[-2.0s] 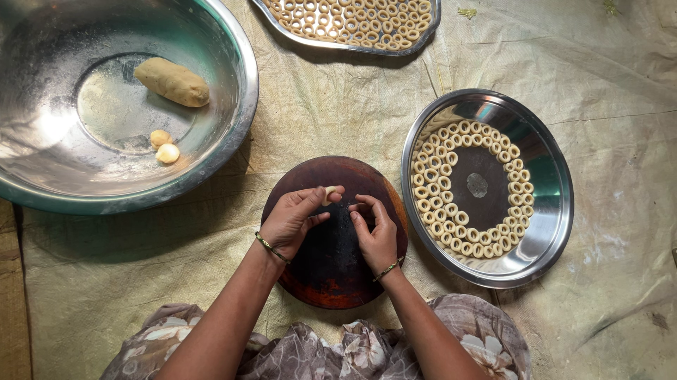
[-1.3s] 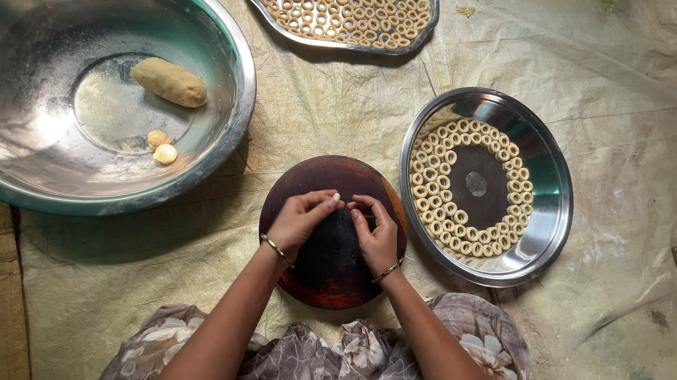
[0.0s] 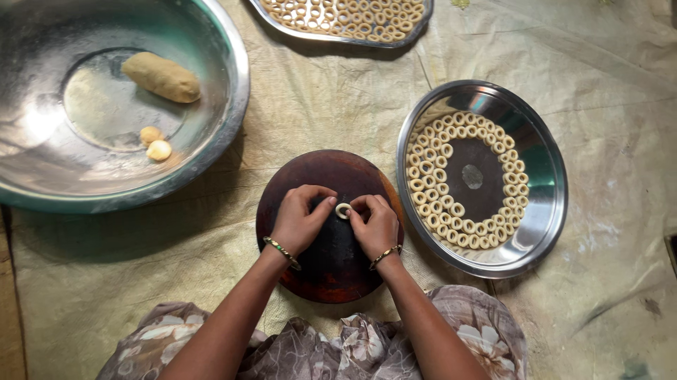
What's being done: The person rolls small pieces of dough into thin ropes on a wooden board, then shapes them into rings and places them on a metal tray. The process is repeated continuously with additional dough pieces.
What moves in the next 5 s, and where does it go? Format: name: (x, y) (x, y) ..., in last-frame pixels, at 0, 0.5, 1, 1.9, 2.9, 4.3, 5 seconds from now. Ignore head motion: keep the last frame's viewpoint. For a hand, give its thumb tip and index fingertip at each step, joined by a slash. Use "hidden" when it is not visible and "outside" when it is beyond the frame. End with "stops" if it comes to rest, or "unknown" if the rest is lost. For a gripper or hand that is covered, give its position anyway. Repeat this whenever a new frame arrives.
small dough ring: (343, 211) (494, 207) (478, 214) (484, 216) (354, 214) (338, 205) (336, 210)
left hand: (333, 198)/(332, 194) (332, 201)/(334, 197) (336, 202)/(338, 199) (339, 204)/(340, 201) (349, 214)/(350, 190) (336, 205)/(340, 208) (331, 199)/(340, 209)
right hand: (349, 211)/(354, 207) (499, 207)/(505, 206) (481, 216)/(488, 214) (483, 220)/(488, 212) (366, 207)/(365, 182) (343, 205)/(343, 200) (344, 205)/(344, 194)

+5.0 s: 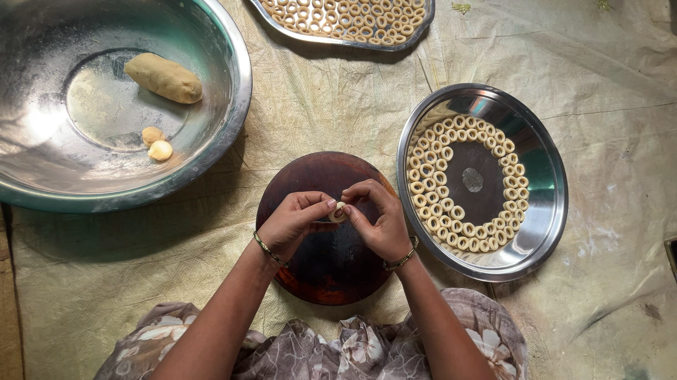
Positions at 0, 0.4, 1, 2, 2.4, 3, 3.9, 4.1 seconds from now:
small dough ring: (337, 212) (336, 216) (335, 215) (333, 206) (330, 212) (474, 207) (467, 209) hidden
left hand: (333, 202)/(341, 211) (333, 202)/(341, 213) (329, 198)/(340, 210) (326, 192)/(335, 206) (328, 191)/(333, 205) (320, 242)/(316, 237) (309, 250)/(308, 248) (342, 303)/(345, 300)
right hand: (345, 208)/(345, 197) (344, 210)/(343, 205) (344, 209)/(344, 203) (349, 198)/(350, 183) (334, 217)/(335, 203) (478, 204)/(481, 204) (467, 207)/(472, 203) (464, 208)/(466, 204)

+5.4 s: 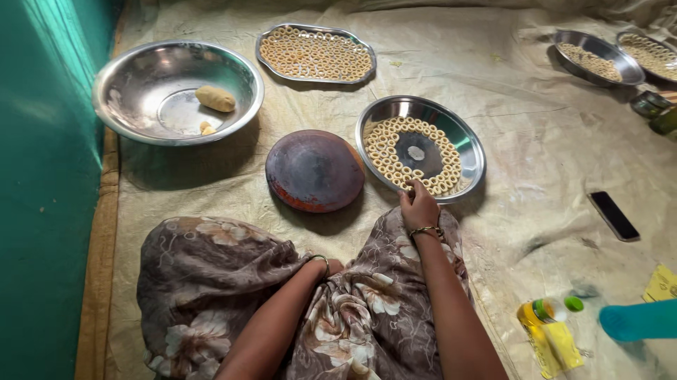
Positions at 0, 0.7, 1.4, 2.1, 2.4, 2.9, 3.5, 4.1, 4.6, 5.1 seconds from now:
small pale dough ball: (208, 131) (208, 131) (208, 131) (231, 137) (241, 140) (258, 144) (321, 182) (321, 182) hidden hidden
large steel bowl: (178, 93) (178, 93) (178, 93) (186, 111) (185, 130) (184, 127) (184, 127) (192, 104) (187, 101) (187, 101)
left hand: (353, 275)/(347, 276) (352, 270)/(334, 274) (298, 198)/(287, 193) (217, 145)/(205, 153) (215, 169)/(193, 174) (269, 153)/(261, 142) (291, 185)/(273, 183) (215, 164)/(186, 178) (284, 180)/(269, 179) (286, 186)/(272, 183)
right hand: (400, 192)/(407, 184) (405, 195)/(406, 190) (327, 214)/(327, 192) (327, 223)/(323, 194) (323, 220)/(321, 192) (321, 223)/(320, 195) (324, 216)/(324, 196) (333, 196)/(339, 197) (306, 189)/(324, 170) (307, 135)/(321, 116)

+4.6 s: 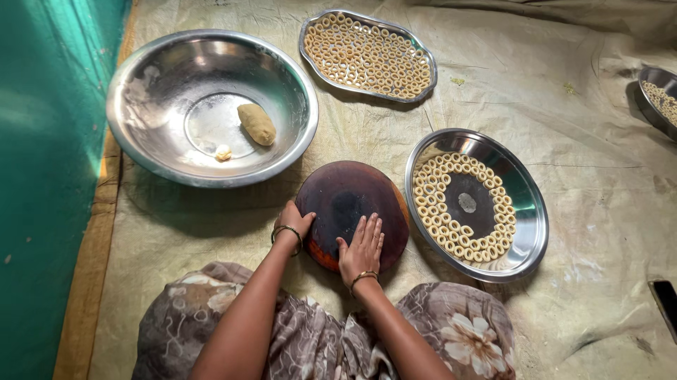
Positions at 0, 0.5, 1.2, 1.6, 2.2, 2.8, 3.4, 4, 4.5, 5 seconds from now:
small pale dough ball: hidden hidden (342, 244) (340, 239) (337, 232) (348, 188) (348, 237) (356, 194) (346, 222) (347, 231)
right hand: (341, 237)/(367, 216) (351, 164)/(372, 143) (326, 272)/(351, 237) (344, 192)/(368, 172) (322, 252)/(345, 222) (341, 155)/(366, 136) (305, 263)/(324, 227) (336, 165)/(351, 144) (309, 231)/(328, 200) (331, 231)/(347, 203)

